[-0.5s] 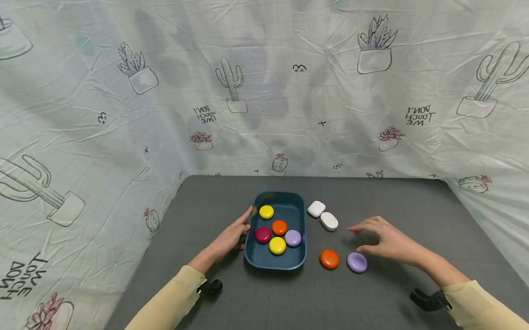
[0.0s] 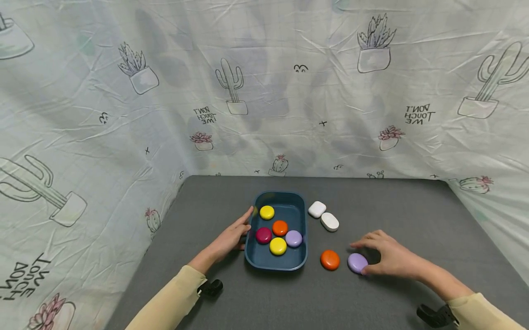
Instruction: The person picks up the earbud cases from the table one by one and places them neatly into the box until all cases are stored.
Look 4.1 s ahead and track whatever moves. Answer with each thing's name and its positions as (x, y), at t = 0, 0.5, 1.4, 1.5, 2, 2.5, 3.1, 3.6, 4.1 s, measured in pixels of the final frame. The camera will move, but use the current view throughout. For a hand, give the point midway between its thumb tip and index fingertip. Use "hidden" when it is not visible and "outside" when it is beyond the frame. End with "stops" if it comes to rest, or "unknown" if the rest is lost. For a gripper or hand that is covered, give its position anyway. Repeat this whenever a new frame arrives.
round lavender earbud case: (358, 263) (358, 263) (363, 268) (363, 268) (360, 261) (337, 235) (303, 220) (296, 219) (296, 225)
right hand: (354, 262) (359, 271) (360, 271) (360, 271) (357, 264) (336, 238) (301, 222) (294, 221) (293, 222)

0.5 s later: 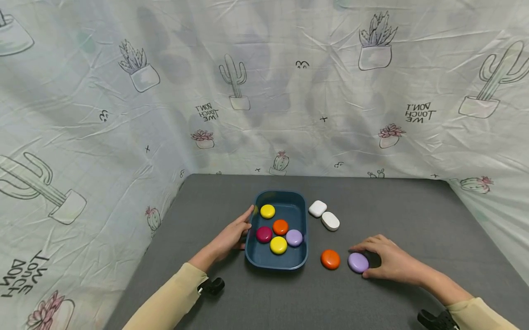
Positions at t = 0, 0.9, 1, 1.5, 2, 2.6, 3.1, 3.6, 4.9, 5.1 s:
round lavender earbud case: (358, 262) (357, 262) (358, 262) (355, 255) (334, 229) (301, 214) (295, 213) (295, 219) (282, 211) (282, 211)
right hand: (355, 266) (356, 266) (356, 265) (353, 258) (333, 233) (299, 217) (293, 215) (292, 217) (317, 202) (323, 202)

